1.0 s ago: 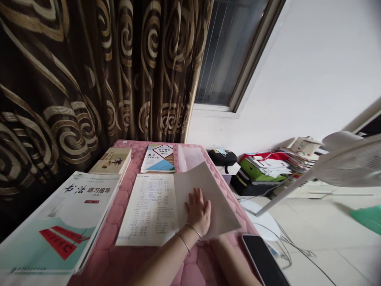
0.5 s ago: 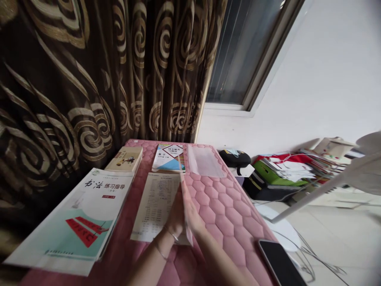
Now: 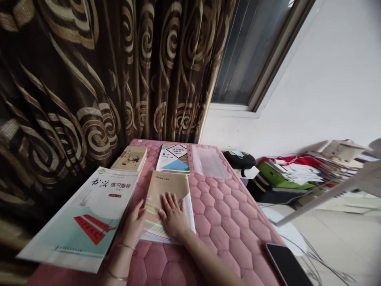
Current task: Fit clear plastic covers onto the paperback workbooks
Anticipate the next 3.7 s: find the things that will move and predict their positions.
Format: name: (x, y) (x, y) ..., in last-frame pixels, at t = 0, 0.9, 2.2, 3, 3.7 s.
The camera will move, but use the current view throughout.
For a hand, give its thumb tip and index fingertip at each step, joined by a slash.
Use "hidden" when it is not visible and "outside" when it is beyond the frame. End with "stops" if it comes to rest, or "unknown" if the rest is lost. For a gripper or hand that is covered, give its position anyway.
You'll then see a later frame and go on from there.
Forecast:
white and tan Chinese workbook in clear plastic cover: (168, 204) (177, 207) (183, 210) stops
left hand: (145, 207)/(145, 199) (153, 213)/(154, 210) (175, 191)/(174, 180) (173, 227)/(173, 209) (166, 221)/(163, 209)
right hand: (160, 209)/(163, 196) (199, 199)/(201, 194) (179, 192)/(177, 184) (193, 184)/(194, 177) (199, 223)/(201, 209)

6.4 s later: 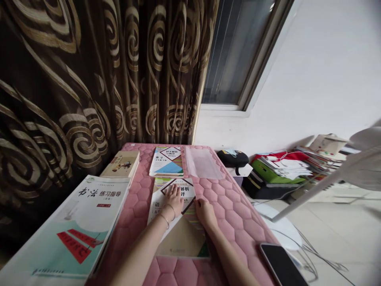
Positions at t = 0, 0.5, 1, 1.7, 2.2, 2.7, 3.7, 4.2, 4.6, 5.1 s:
white and tan Chinese workbook in clear plastic cover: (176, 214) (174, 214) (174, 214) (174, 212) (175, 213) (175, 189) stops
left hand: (180, 197)/(177, 186) (168, 190)/(165, 180) (174, 199)/(172, 187) (157, 230)/(160, 214) (149, 222)/(153, 213) (150, 197)/(152, 197) (151, 206)/(150, 204) (151, 210)/(154, 209) (159, 215)/(167, 213) (165, 218)/(167, 213)
right hand: (197, 199)/(194, 205) (176, 192)/(175, 186) (181, 186)/(184, 178) (178, 231)/(177, 214) (196, 207)/(196, 211) (197, 187)/(195, 192) (198, 205)/(198, 196) (198, 208)/(193, 204) (194, 211)/(192, 208) (180, 218)/(182, 216)

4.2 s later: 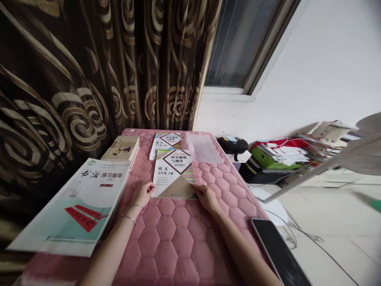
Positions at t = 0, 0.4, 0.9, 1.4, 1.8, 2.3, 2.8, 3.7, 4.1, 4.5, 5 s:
white and tan Chinese workbook in clear plastic cover: (174, 172) (174, 173) (174, 172) (174, 173) (174, 172) (174, 171) (175, 172) (169, 189) (178, 190) (178, 187) (176, 179)
left hand: (152, 190)/(154, 190) (159, 194)/(166, 193) (165, 197)/(167, 193) (149, 196)/(153, 193) (166, 200)/(165, 193) (158, 197)/(159, 196) (153, 194)/(155, 194) (139, 188)/(139, 187) unknown
right hand: (196, 189)/(191, 185) (192, 191)/(190, 189) (179, 198)/(181, 195) (199, 198)/(196, 194) (185, 201)/(186, 192) (190, 198)/(190, 192) (198, 199)/(197, 193) unknown

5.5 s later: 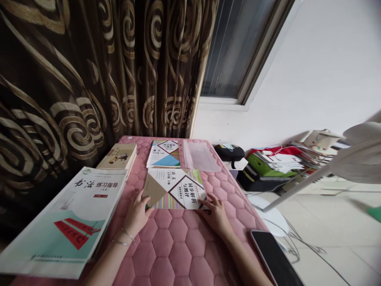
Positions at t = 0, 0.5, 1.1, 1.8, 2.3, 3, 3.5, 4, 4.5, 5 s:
white and tan Chinese workbook in clear plastic cover: (174, 188) (174, 188) (174, 187) (174, 188) (174, 188) (174, 188) (173, 187) (169, 212) (169, 219) (169, 214)
left hand: (150, 207)/(152, 199) (168, 208)/(171, 203) (142, 207)/(147, 204) (166, 208)/(168, 208) (149, 208)/(150, 204) (142, 208)/(147, 205) (179, 207)/(182, 202) (160, 231)/(166, 229) (137, 215)/(147, 214) (144, 203)/(145, 204)
right hand: (200, 209)/(199, 200) (178, 207)/(178, 202) (209, 208)/(204, 205) (182, 210)/(183, 203) (198, 208)/(196, 203) (209, 208)/(204, 204) (198, 193)/(196, 196) (185, 188)/(182, 188) (192, 211)/(194, 214) (191, 205)/(191, 208)

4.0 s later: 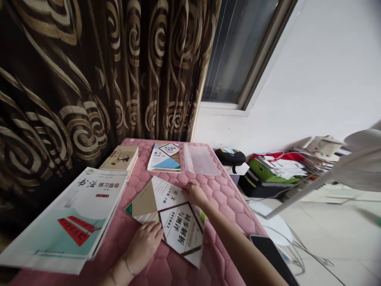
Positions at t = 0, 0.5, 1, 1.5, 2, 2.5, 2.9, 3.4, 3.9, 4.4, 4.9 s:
white and tan Chinese workbook in clear plastic cover: (169, 214) (169, 221) (169, 216) (170, 188) stops
left hand: (159, 233)/(165, 230) (137, 216)/(147, 215) (144, 204)/(146, 205) (153, 181)/(153, 180) (153, 180)/(156, 181) (166, 215)/(171, 208) (165, 212)/(170, 210) (145, 212)/(151, 210) (164, 214)/(168, 211) (154, 212)/(158, 210) (146, 211)/(152, 210)
right hand: (185, 190)/(182, 190) (191, 213)/(193, 216) (191, 208)/(191, 210) (191, 187)/(190, 187) (191, 187)/(187, 184) (189, 203)/(184, 204) (172, 214)/(174, 210) (196, 214)/(191, 211) (179, 216)/(179, 209) (189, 212)/(187, 210) (195, 215)/(191, 211)

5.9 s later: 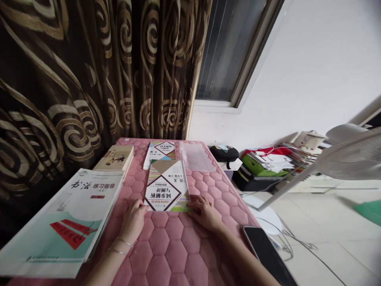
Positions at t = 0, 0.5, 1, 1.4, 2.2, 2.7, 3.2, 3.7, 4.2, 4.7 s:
white and tan Chinese workbook in clear plastic cover: (167, 184) (168, 185) (169, 208) (173, 183) stops
left hand: (142, 210)/(149, 209) (147, 201)/(146, 197) (138, 193)/(142, 194) (152, 164)/(157, 162) (167, 206)/(172, 199) (168, 200)/(170, 204) (148, 199)/(148, 204) (140, 200)/(143, 202) (142, 203)/(151, 201) (164, 200)/(165, 202)
right hand: (190, 211)/(186, 205) (185, 177)/(183, 173) (194, 208)/(192, 203) (200, 180)/(197, 184) (196, 179)/(197, 182) (173, 200)/(171, 200) (196, 202)/(194, 203) (202, 201)/(200, 203) (197, 204)/(195, 202) (177, 200)/(180, 199)

